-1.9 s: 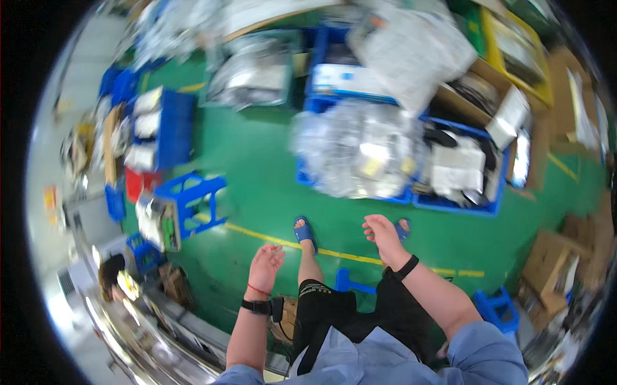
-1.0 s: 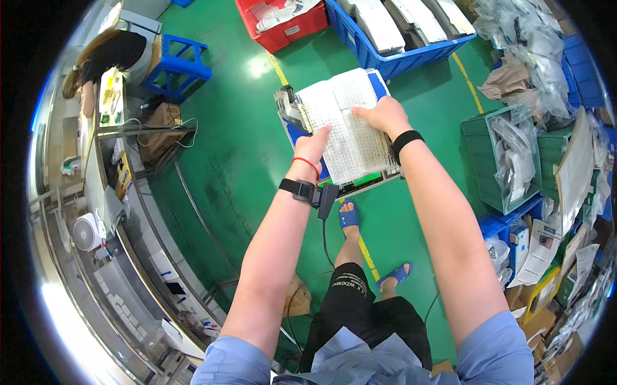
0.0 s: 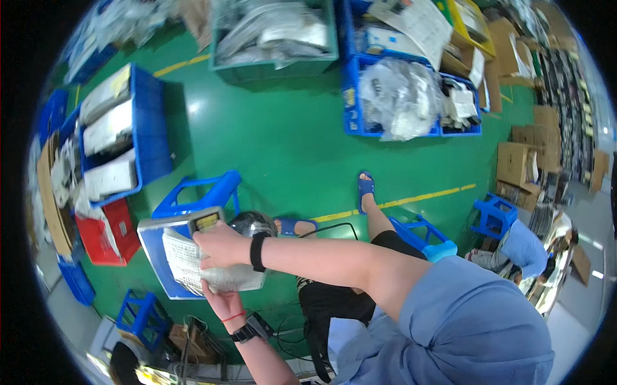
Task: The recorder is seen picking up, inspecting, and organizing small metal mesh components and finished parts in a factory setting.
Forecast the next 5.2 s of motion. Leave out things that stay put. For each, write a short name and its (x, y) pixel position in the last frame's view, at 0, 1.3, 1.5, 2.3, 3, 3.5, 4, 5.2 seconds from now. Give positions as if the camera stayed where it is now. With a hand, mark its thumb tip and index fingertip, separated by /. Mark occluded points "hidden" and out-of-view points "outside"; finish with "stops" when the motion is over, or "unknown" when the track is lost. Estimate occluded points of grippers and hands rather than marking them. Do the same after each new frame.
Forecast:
stack of white mesh sheets with black ribbon tails: (185, 262) (534, 122) (542, 119) (521, 108) (497, 95) (488, 97) (496, 93) (488, 99)
stack of plain white mesh sheets: (231, 272) (525, 160) (519, 146) (496, 122) (479, 100) (477, 98) (477, 98) (480, 103)
left hand: (201, 280)/(212, 267) (507, 134)/(497, 130) (508, 128)/(500, 124) (500, 121)/(495, 118) (477, 122)/(466, 122) (477, 122)/(464, 124) (483, 118)/(469, 118) (474, 120)/(467, 116)
right hand: (208, 266)/(206, 244) (531, 158)/(524, 152) (525, 146)/(519, 143) (496, 124)/(499, 125) (479, 107)/(483, 106) (474, 103)/(480, 106) (475, 103)/(480, 101) (478, 99)/(474, 96)

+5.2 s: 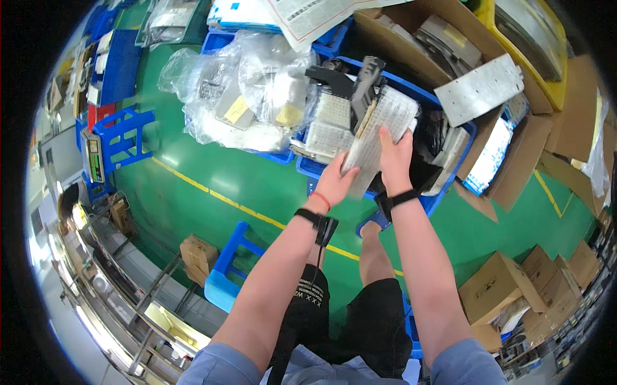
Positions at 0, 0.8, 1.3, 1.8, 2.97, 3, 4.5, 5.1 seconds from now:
digital scale with blue platform: (91, 156) (91, 156) (91, 156) (91, 156) (94, 152) (93, 155) outside outside
stack of white mesh sheets with black ribbon tails: (378, 130) (362, 141) (354, 144) (354, 144) hidden hidden hidden hidden
left hand: (356, 168)/(348, 152) (259, 202)/(258, 195) (164, 321)/(171, 327) (115, 284)/(118, 279) (97, 176)/(108, 173) (95, 178)/(106, 174) (214, 370)/(232, 355) outside/(487, 370)
right hand: (380, 126)/(390, 120) (382, 143)/(403, 144) (218, 330)/(225, 310) (81, 287)/(84, 272) (90, 123)/(96, 118) (90, 123)/(95, 118) outside outside

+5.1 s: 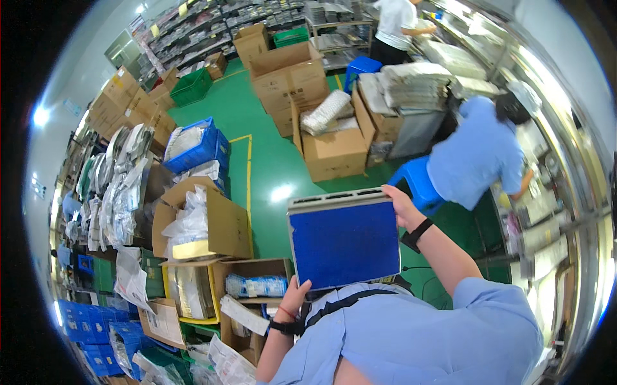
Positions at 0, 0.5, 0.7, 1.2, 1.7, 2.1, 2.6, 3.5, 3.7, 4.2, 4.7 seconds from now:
digital scale with blue platform: (344, 243) (260, 133) (249, 106) (218, 76) (211, 55) (188, 63) (159, 74) (116, 113) (109, 123) (95, 149) (86, 176)
left hand: (310, 281)/(307, 273) (235, 165)/(239, 165) (225, 129)/(228, 129) (204, 96)/(206, 98) (198, 68)/(200, 72) (181, 73)/(183, 77) (154, 85)/(154, 88) (116, 119)/(116, 123) (110, 127)/(110, 131) (99, 147)/(101, 151) (90, 169)/(92, 172)
right hand: (384, 188)/(379, 192) (290, 96)/(288, 98) (279, 77)/(279, 80) (233, 53)/(233, 56) (227, 39)/(227, 40) (196, 49)/(195, 51) (163, 62)/(163, 64) (115, 105)/(116, 107) (107, 116)/(107, 118) (88, 151)/(89, 152) (81, 189)/(82, 188)

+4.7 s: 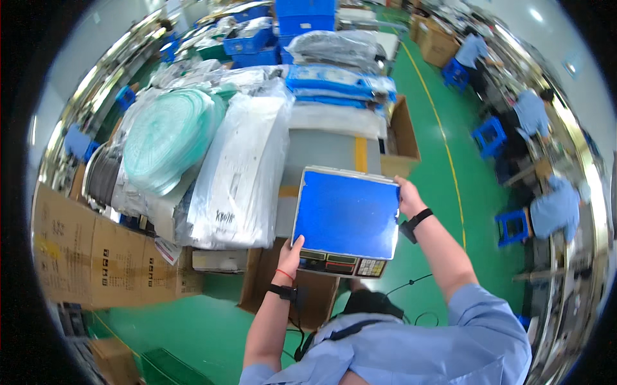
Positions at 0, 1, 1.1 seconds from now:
digital scale with blue platform: (347, 219) (343, 259) (343, 259)
left hand: (301, 236)/(303, 236) (336, 354)/(320, 340) (330, 382)/(317, 369)
right hand: (396, 177)/(388, 181) (248, 345)/(231, 337) outside

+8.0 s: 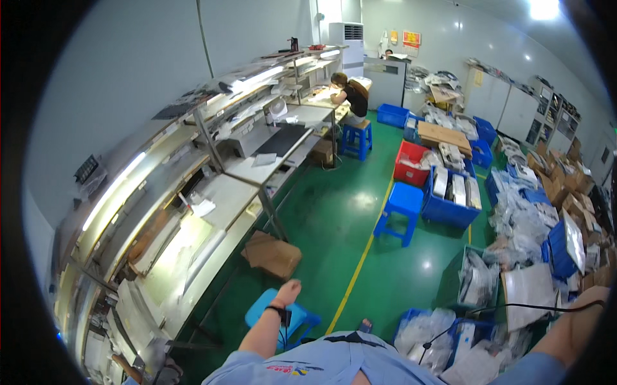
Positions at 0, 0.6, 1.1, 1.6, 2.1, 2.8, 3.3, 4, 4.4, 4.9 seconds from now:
left hand: (298, 291)/(298, 288) (275, 295)/(273, 296) (320, 158)/(320, 159) (309, 129)/(308, 129) (285, 103)/(284, 103) (280, 96)/(270, 101) stops

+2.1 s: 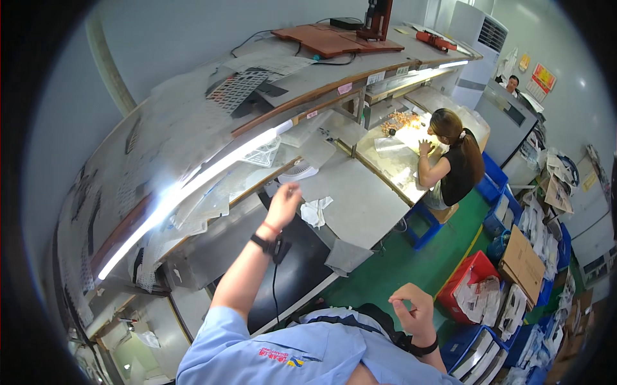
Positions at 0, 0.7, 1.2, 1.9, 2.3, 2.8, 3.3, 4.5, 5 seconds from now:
left hand: (300, 193)/(300, 187) (309, 139)/(287, 140) (304, 147)/(288, 141) (306, 144)/(294, 140) (305, 149)/(290, 144) (305, 145)/(293, 142) stops
right hand: (395, 300)/(395, 299) (440, 241)/(440, 239) (437, 241)/(436, 241) (424, 262)/(423, 259) (424, 271)/(424, 269) (427, 254)/(428, 251) (431, 260)/(431, 257) stops

